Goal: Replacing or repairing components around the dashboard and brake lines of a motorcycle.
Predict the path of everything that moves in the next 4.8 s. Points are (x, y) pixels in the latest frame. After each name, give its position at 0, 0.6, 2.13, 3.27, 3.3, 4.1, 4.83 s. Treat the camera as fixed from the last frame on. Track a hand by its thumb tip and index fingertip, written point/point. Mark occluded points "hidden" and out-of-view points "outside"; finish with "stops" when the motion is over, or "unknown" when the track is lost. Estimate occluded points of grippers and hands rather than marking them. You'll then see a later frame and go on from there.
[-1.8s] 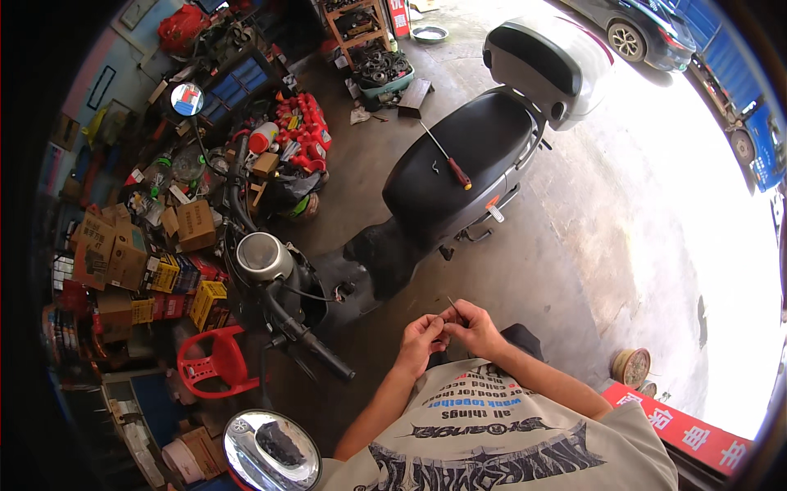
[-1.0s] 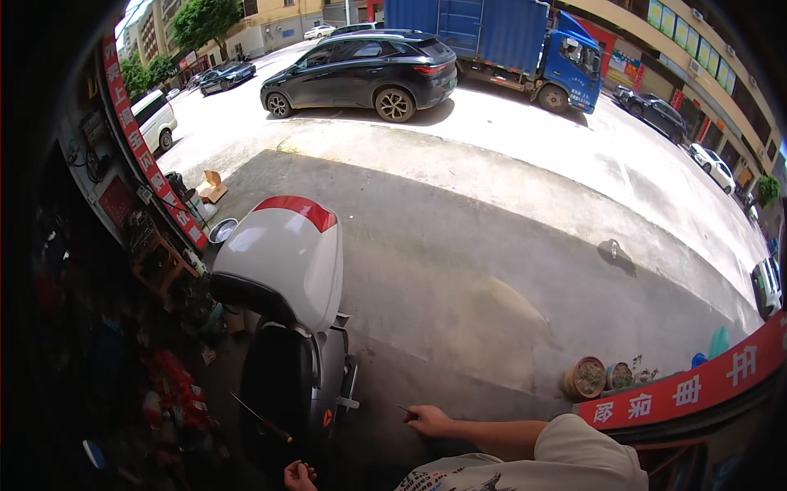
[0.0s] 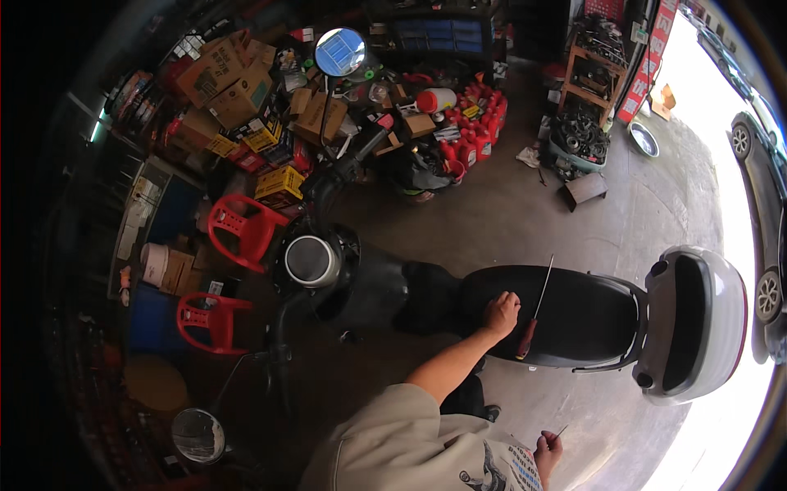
thin metal pick tool: (559, 432) (570, 411) hidden hidden hidden hidden hidden
left hand: (521, 306)/(517, 303) (516, 300)/(515, 300) (482, 324)/(483, 321) (386, 450)/(386, 447) (381, 447)/(382, 445) (322, 441)/(324, 439) (261, 380)/(266, 380)
right hand: (544, 437)/(544, 433) (555, 419)/(555, 415) (548, 441)/(546, 439) (529, 433)/(526, 432) (526, 430)/(523, 430) (405, 406)/(407, 409) (318, 330)/(323, 331)

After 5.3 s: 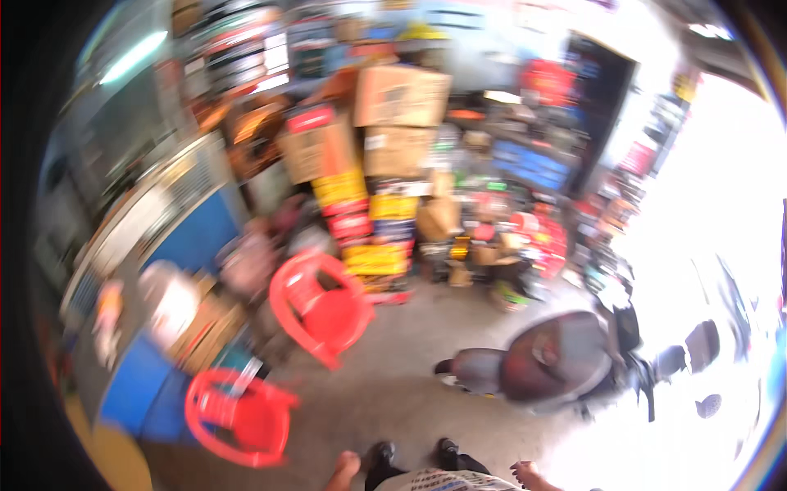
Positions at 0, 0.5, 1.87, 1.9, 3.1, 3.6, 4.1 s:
thin metal pick tool: hidden hidden hidden hidden (666, 456) (657, 436) (644, 412)
left hand: (356, 457)/(355, 458) (383, 418)/(381, 419) (495, 444)/(492, 442) (495, 443)/(492, 442) (585, 433)/(580, 430) (569, 432)/(567, 430) (588, 397)/(578, 392)
right hand: (513, 465)/(509, 468) outside outside outside (664, 459)/(665, 456) unknown

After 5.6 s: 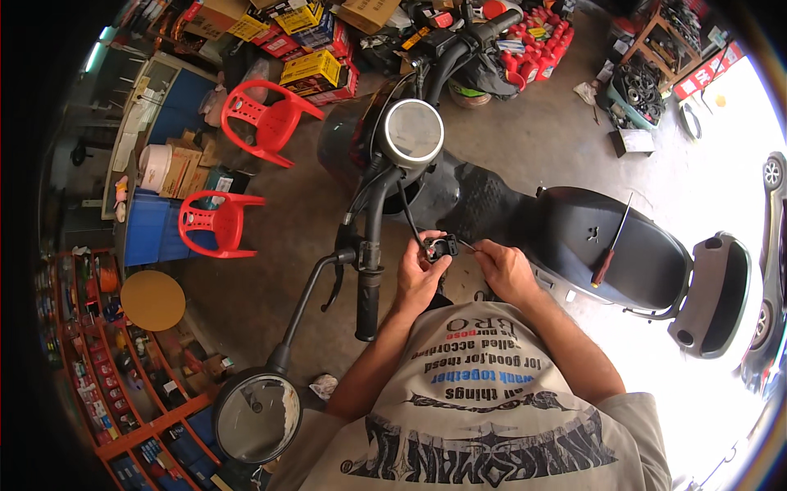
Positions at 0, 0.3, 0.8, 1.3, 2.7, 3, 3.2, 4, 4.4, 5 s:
thin metal pick tool: (466, 244) (462, 256) (455, 258) (455, 252) (452, 254) (453, 256) (454, 256) (457, 254) (456, 260) (460, 255)
right hand: (479, 254)/(478, 254) (477, 264)/(476, 260) (470, 266)/(468, 262) (469, 267)/(469, 264) (469, 267)/(466, 264) (468, 266)/(465, 262) (469, 266)/(465, 262) (478, 275)/(475, 271) (479, 278)/(472, 269) (473, 265)/(473, 262)

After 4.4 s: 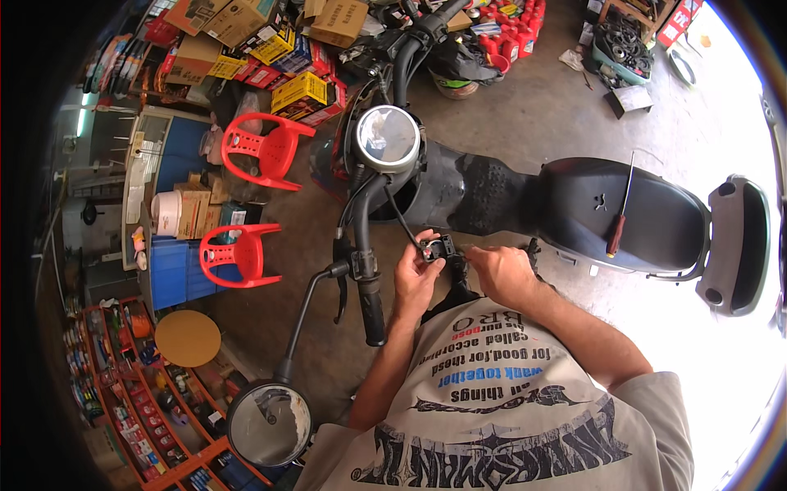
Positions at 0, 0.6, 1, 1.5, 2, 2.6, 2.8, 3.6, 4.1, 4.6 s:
thin metal pick tool: (457, 254) (460, 248) (460, 245) (460, 242) (453, 237) (443, 237) (445, 241) (443, 245) (451, 243) (452, 246)
right hand: (483, 268)/(475, 260) (475, 256)/(475, 253) (476, 254)/(475, 252) (476, 250)/(476, 247) (473, 241)/(471, 236) (469, 235)/(464, 232) (467, 242)/(466, 238) (460, 253)/(463, 250) (474, 247)/(473, 238) (459, 258)/(455, 242)

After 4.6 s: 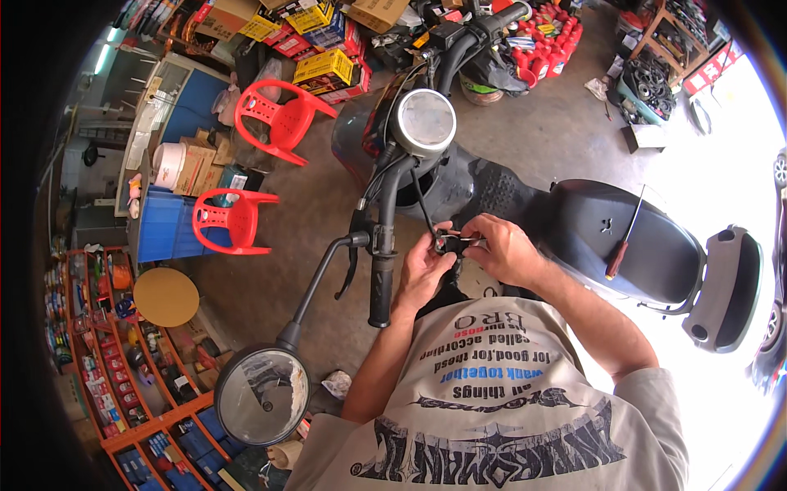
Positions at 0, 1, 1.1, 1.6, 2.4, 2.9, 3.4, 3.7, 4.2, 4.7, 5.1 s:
right hand: (473, 252)/(471, 236) (476, 248)/(473, 232) (473, 250)/(472, 232) (468, 254)/(469, 232) (473, 246)/(470, 230) (471, 240)/(466, 225) (469, 237)/(466, 226) (464, 232)/(466, 223) (460, 230)/(464, 224) (456, 228)/(460, 223) (455, 227)/(459, 228)

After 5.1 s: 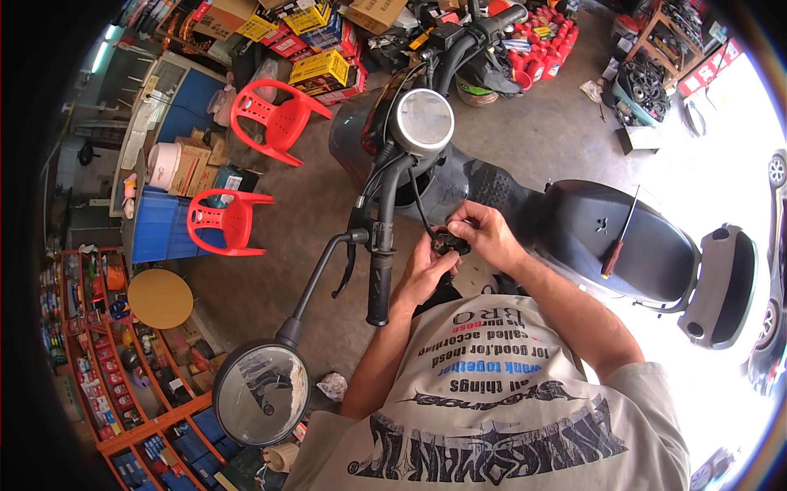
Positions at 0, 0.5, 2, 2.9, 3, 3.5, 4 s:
left hand: (456, 254)/(453, 230) (455, 255)/(455, 230) (449, 256)/(440, 231) (449, 251)/(442, 228) (448, 252)/(439, 227) (440, 244)/(433, 224) (432, 237)/(432, 223)

